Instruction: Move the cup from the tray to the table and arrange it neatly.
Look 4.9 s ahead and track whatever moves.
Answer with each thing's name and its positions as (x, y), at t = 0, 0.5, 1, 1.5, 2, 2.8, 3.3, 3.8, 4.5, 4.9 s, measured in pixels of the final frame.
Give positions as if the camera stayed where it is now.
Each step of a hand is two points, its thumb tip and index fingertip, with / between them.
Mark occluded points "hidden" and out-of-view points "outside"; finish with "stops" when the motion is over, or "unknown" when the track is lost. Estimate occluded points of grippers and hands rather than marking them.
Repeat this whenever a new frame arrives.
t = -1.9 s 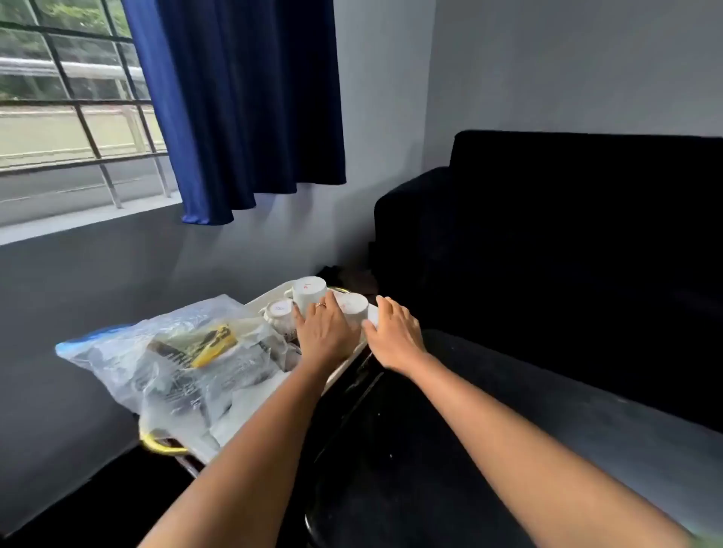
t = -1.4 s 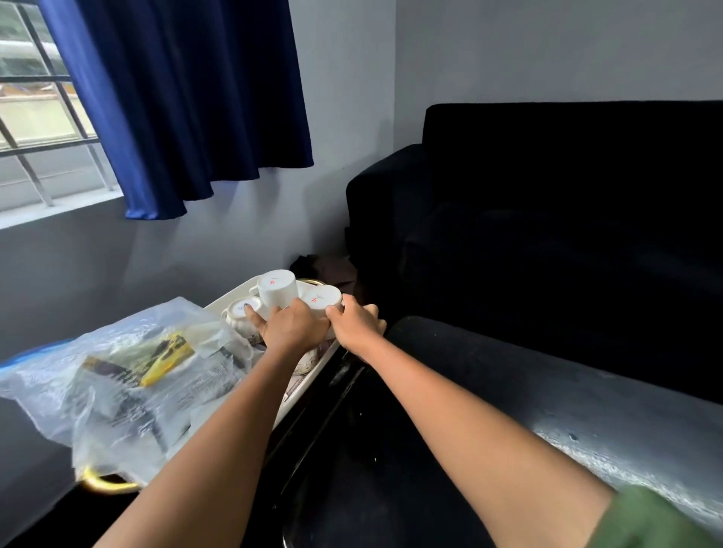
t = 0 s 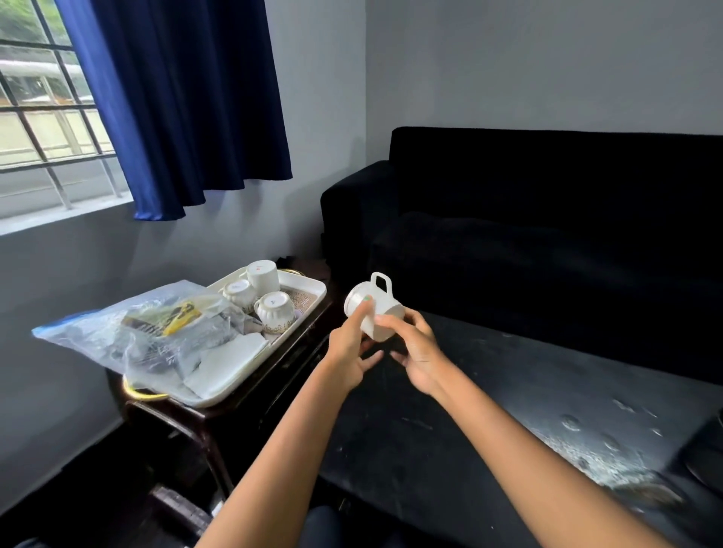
plain white mug: (374, 310) (407, 337) (438, 370) (445, 380) (446, 381) hidden hidden (445, 382) stops
plain white mug: (263, 277) (263, 277) (263, 277) (263, 277) (263, 277) (263, 277) (262, 274) (278, 258) (356, 311) (387, 334)
left hand: (375, 303)/(378, 314) (423, 348)/(393, 325) (450, 387)/(425, 353) (455, 402)/(435, 364) (423, 370)/(409, 341) (259, 280)/(241, 272) (263, 282)/(245, 279) (275, 270)/(260, 256) (336, 321)/(331, 316) (385, 330)/(387, 344)
right hand: (374, 320)/(385, 310) (417, 360)/(432, 317) (465, 395)/(472, 357) (467, 418)/(478, 374) (472, 383)/(462, 363) (284, 276)/(283, 268) (274, 286)/(267, 277) (274, 262)/(282, 261) (345, 319)/(370, 310) (388, 354)/(399, 346)

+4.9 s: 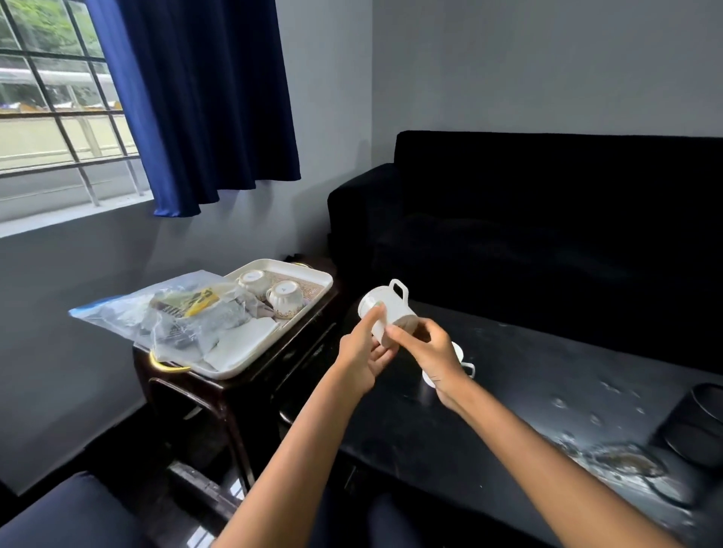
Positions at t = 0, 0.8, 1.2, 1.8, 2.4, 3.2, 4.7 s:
plain white mug: (387, 313) (493, 360) (519, 378) stops
ribbed teacup with gold pattern: (287, 297) (287, 297) (287, 297) (287, 297) (287, 297) (286, 294) (380, 346)
left hand: (385, 308)/(387, 323) (509, 384)/(479, 347) (540, 409)/(507, 363) (541, 419)/(510, 368) (499, 411)/(490, 375) (286, 304)/(276, 290) (361, 345)/(373, 361)
right hand: (387, 327)/(398, 323) (526, 395)/(530, 350) (542, 416)/(551, 377) (539, 425)/(550, 385) (524, 430)/(522, 397) (296, 301)/(296, 288) (372, 355)/(387, 345)

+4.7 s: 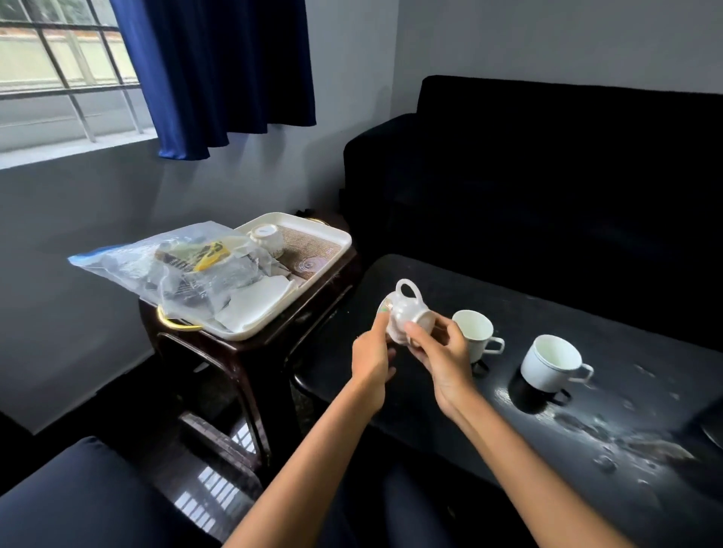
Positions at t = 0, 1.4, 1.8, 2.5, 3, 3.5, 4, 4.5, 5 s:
ribbed teacup with gold pattern: (408, 315) (461, 375) (465, 376) (459, 382) stops
ribbed teacup with gold pattern: (268, 240) (268, 240) (268, 240) (268, 240) (267, 236) (276, 237) (298, 223) (365, 243) (427, 283)
left hand: (389, 314)/(401, 331) (471, 397)/(460, 356) (463, 388)/(447, 342) (288, 241)/(268, 220) (264, 248)/(246, 236) (268, 255)/(255, 235) (294, 249)/(277, 214) (346, 278)/(340, 239) (414, 285)/(427, 295)
right hand: (402, 325)/(417, 315) (474, 411)/(482, 363) (482, 393)/(483, 360) (314, 251)/(310, 239) (282, 250)/(285, 234) (265, 249)/(283, 230) (282, 231)/(306, 217) (341, 255)/(371, 233) (418, 307)/(444, 283)

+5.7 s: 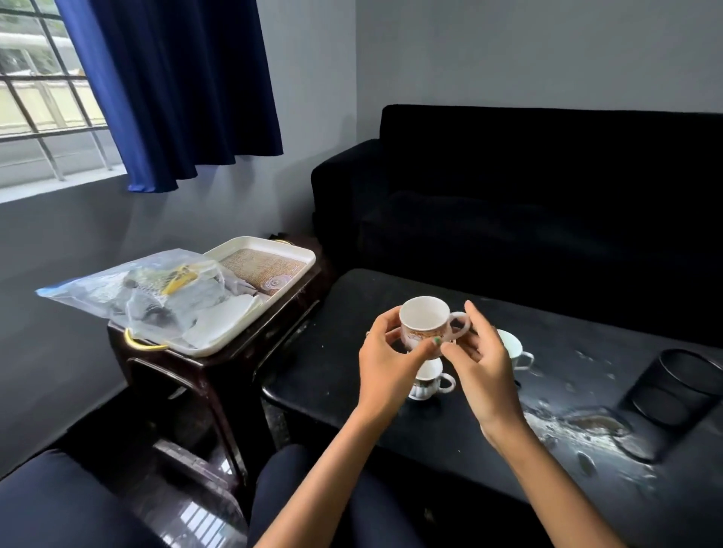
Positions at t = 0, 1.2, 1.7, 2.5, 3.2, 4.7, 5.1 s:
plain white mug: (427, 328) (427, 328) (427, 328) (427, 328) (438, 317) (444, 304) (444, 304)
ribbed teacup with gold pattern: (425, 323) (500, 402) (503, 397) stops
left hand: (437, 341)/(411, 307) (509, 432)/(480, 378) (436, 397)/(449, 381) (411, 335)/(411, 317) (426, 320)/(426, 305) (472, 359)/(490, 333) (476, 352)/(492, 327)
right hand: (442, 340)/(463, 298) (515, 444)/(535, 402) (501, 409)/(497, 376) (427, 346)/(433, 326) (446, 328)/(448, 313) (508, 370)/(507, 347) (509, 359)/(510, 340)

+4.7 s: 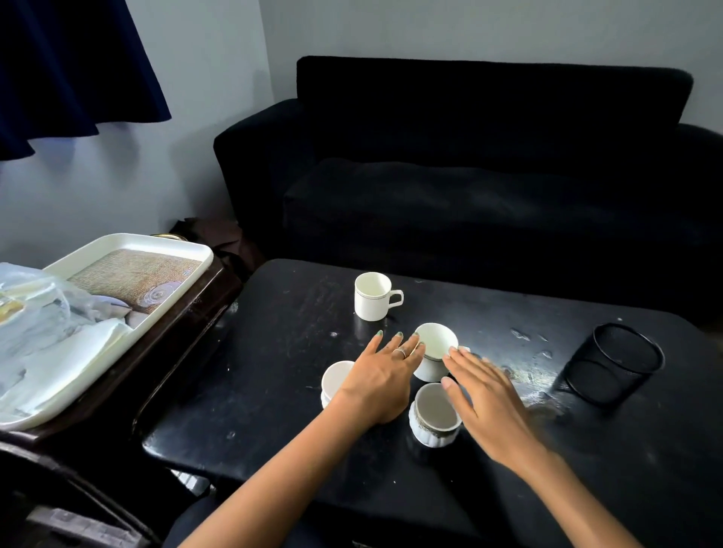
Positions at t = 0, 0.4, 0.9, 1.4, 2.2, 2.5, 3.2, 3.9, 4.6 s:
plain white mug: (434, 350) (435, 340) (436, 314) stops
ribbed teacup with gold pattern: (337, 383) (337, 383) (337, 383) (337, 383) (347, 384) (350, 365) (351, 347) stops
ribbed teacup with gold pattern: (435, 415) (435, 415) (435, 415) (435, 415) (435, 415) (435, 415) (435, 415) (436, 409) (431, 372)
left hand: (403, 367)/(422, 332) (408, 356)/(425, 323) (417, 336)/(426, 299) (410, 347)/(415, 310) (335, 438)/(327, 378) (335, 411)/(332, 356) (348, 409)/(345, 347) (415, 523)/(418, 446) (410, 422)/(419, 363)
right hand: (443, 377)/(441, 346) (444, 363)/(445, 336) (444, 331)/(448, 309) (458, 333)/(450, 313) (355, 455)/(357, 409) (353, 414)/(354, 363) (379, 380)/(376, 338) (445, 476)/(444, 425) (443, 420)/(439, 370)

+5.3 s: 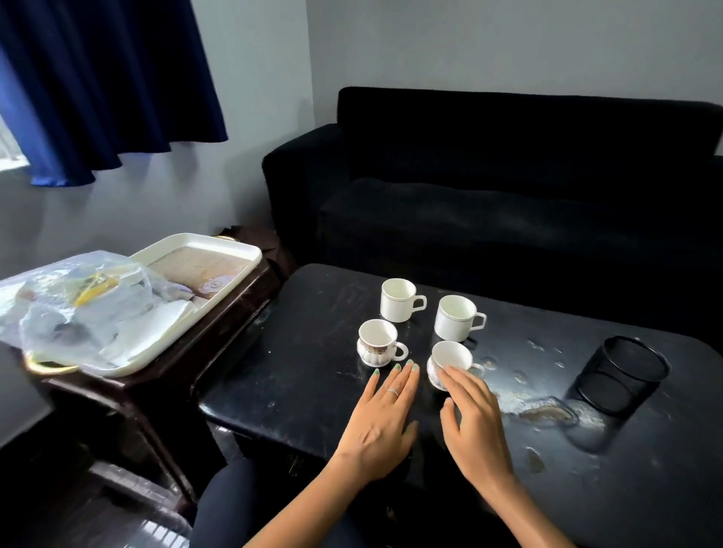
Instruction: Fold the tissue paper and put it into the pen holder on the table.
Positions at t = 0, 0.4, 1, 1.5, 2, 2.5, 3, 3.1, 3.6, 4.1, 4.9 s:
white tissue paper: (147, 330) (147, 330) (147, 330) (147, 330) (141, 321) (155, 299) (150, 294) (151, 290) (177, 319) (198, 329) (96, 311)
left hand: (415, 414)/(417, 359) (260, 379)/(232, 321) (172, 341)/(135, 302) (185, 351)/(155, 317) (188, 351)/(157, 317) (170, 323)/(135, 292) (138, 315)/(187, 332) (125, 312)/(180, 323) (181, 313)/(182, 319) (195, 318)/(200, 320) (85, 319)/(87, 317)
right hand: (452, 404)/(440, 371) (289, 374)/(272, 351) (176, 314)/(177, 296) (174, 314)/(192, 302) (183, 305)/(179, 291) (202, 302)/(211, 286) (199, 294)/(214, 279) (198, 291)/(214, 277) (219, 319)/(231, 302) (225, 305)/(213, 315) (187, 307)/(188, 307)

